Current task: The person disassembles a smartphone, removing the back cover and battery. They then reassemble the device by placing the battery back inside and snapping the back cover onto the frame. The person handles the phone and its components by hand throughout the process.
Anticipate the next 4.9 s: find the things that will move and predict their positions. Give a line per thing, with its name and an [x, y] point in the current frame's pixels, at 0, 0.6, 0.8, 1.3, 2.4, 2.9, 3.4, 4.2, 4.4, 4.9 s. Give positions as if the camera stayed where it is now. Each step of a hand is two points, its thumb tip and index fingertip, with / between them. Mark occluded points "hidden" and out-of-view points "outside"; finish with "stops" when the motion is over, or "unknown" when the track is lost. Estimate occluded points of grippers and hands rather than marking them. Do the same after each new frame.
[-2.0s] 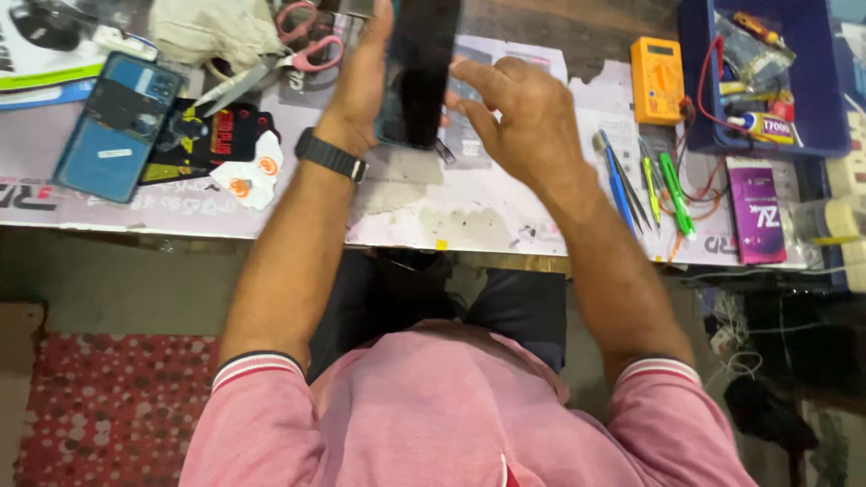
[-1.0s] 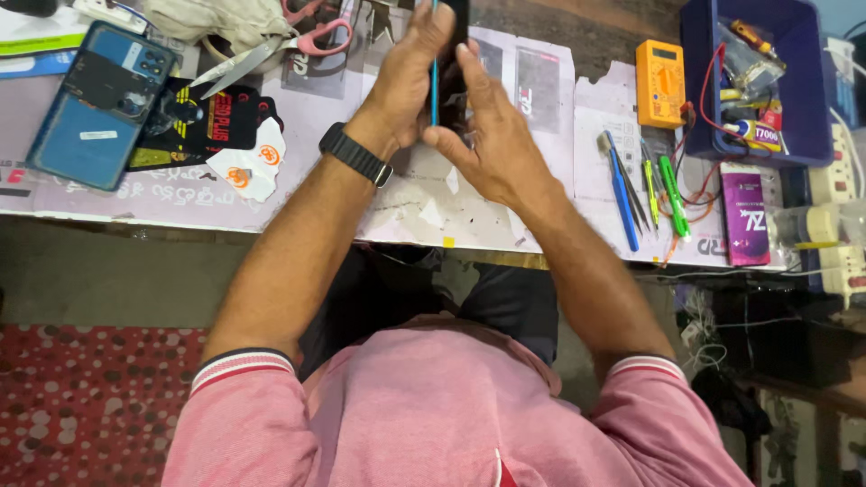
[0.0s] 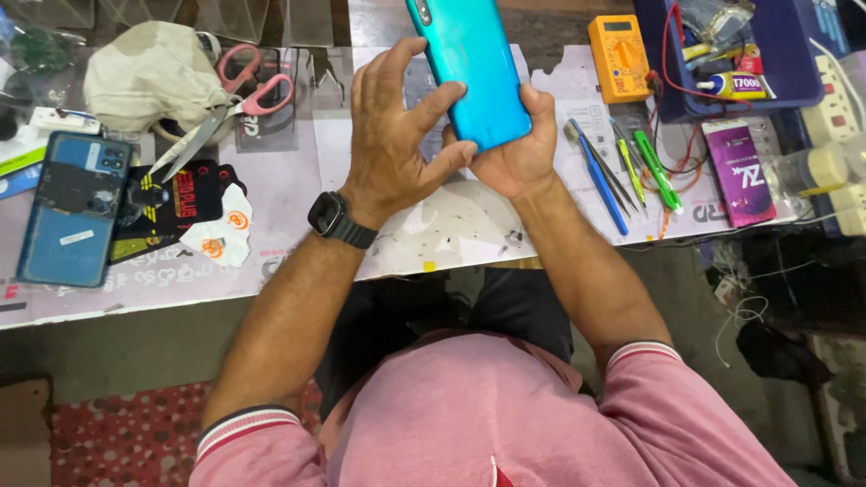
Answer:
teal smartphone: [470, 65] [514, 104] [510, 123] [495, 129] [486, 91] [518, 83] [527, 84] [504, 72] [505, 74] [497, 82]
small SIM card tray: [407, 170] [407, 170] [402, 167] [403, 171] hidden [465, 88] [447, 68] [449, 124] [458, 144] [478, 195]
left hand: [478, 148]/[460, 87] [402, 157]/[394, 129] [397, 164]/[403, 151] [385, 154]/[397, 152] [469, 170]/[505, 134] [454, 82]/[469, 16] [430, 73]/[443, 39] [438, 121]/[471, 83] [440, 133]/[475, 89] [447, 197]/[505, 153]
right hand: [532, 78]/[466, 62] [545, 108]/[512, 89] [537, 112]/[513, 112] [517, 113]/[511, 129] [507, 94]/[480, 95] [573, 80]/[482, 84] [582, 73]/[472, 90] [564, 53]/[475, 87] [564, 49]/[461, 70] [515, 43]/[475, 62]

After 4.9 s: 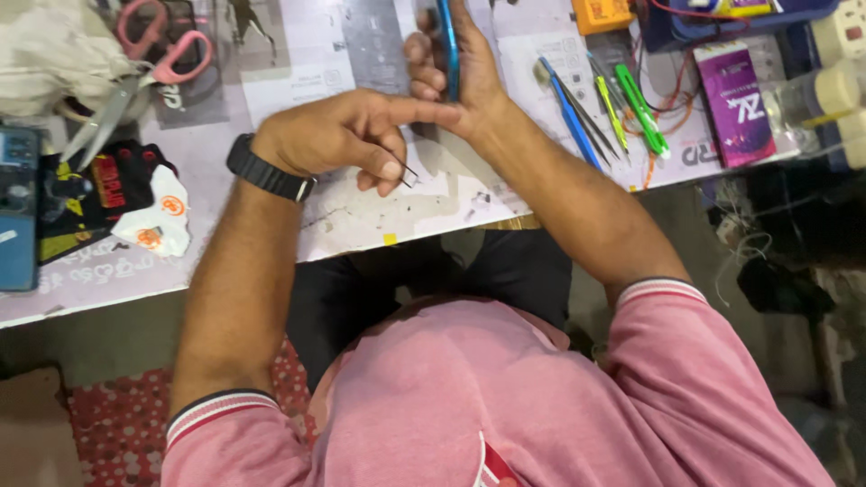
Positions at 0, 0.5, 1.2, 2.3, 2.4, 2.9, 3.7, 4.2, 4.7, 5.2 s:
teal smartphone: [448, 41] [443, 26] [441, 41] [428, 62] [426, 69] [415, 71] [406, 68] [408, 78] [408, 70] [405, 69]
small SIM card tray: [407, 176] [389, 112] [360, 10] [371, 32] [368, 31] [354, 27] [349, 39] [348, 26] [345, 32] [340, 30]
left hand: [395, 177]/[455, 122] [389, 158]/[427, 129] [341, 15]/outside [349, 51]/[351, 37] [357, 48]/[338, 31] [328, 15]/[337, 30] [335, 23]/[341, 40] [327, 19]/[337, 39] stops
right hand: outside/[421, 21] outside/[435, 31] [470, 16]/[410, 45] [457, 39]/[413, 61] [452, 43]/[412, 63] [430, 53]/[391, 45] [402, 73]/[403, 46] [417, 69]/[383, 43] [407, 69]/[393, 43] [397, 69]/[401, 47]

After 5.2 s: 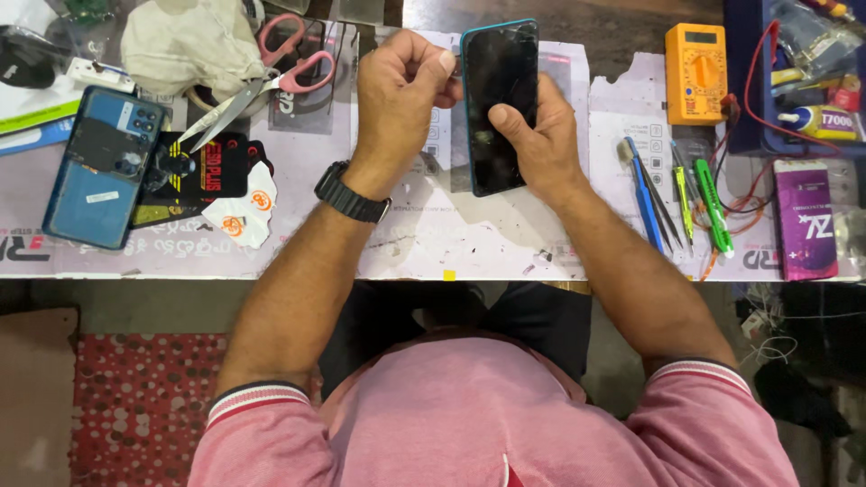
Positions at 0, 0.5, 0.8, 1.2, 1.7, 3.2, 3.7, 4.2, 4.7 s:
teal smartphone: [501, 107] [509, 97] [518, 91] [509, 101] [504, 98] [524, 65] [542, 62] [546, 53] [535, 66]
small SIM card tray: [456, 61] [463, 47] [462, 40] hidden hidden hidden hidden hidden hidden
left hand: [447, 50]/[447, 69] [446, 43]/[450, 58] [445, 39]/[449, 58] [453, 60]/[453, 42] [448, 42]/[449, 46] [507, 136]/[495, 140] [488, 89]/[485, 92] [441, 23]/[452, 38] [402, 23]/[419, 43]
right hand: [496, 106]/[501, 87] [505, 99]/[507, 78] [516, 86]/[509, 69] [528, 88]/[499, 103] [528, 84]/[505, 110] [516, 66]/[489, 89] [552, 54]/[513, 73] [564, 30]/[548, 62] [531, 9]/[524, 43]

